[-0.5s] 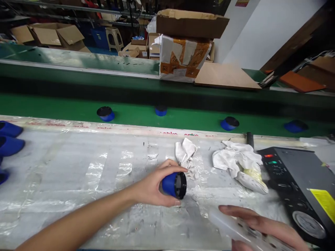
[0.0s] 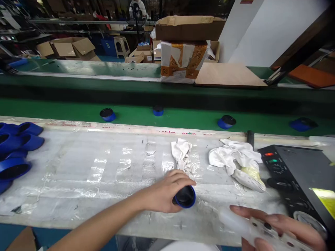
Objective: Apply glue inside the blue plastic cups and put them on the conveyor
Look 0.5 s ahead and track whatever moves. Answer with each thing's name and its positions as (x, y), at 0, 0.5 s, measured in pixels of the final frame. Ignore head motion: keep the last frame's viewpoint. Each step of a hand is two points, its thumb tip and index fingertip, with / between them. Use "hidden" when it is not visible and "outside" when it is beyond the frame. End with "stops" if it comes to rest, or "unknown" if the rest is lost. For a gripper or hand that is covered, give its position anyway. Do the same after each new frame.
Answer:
blue plastic cup: (184, 196) (177, 198)

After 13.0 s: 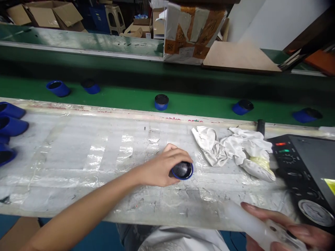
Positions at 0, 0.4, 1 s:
left hand: (182, 182)/(193, 165) (177, 176)/(200, 162) (181, 180)/(198, 166)

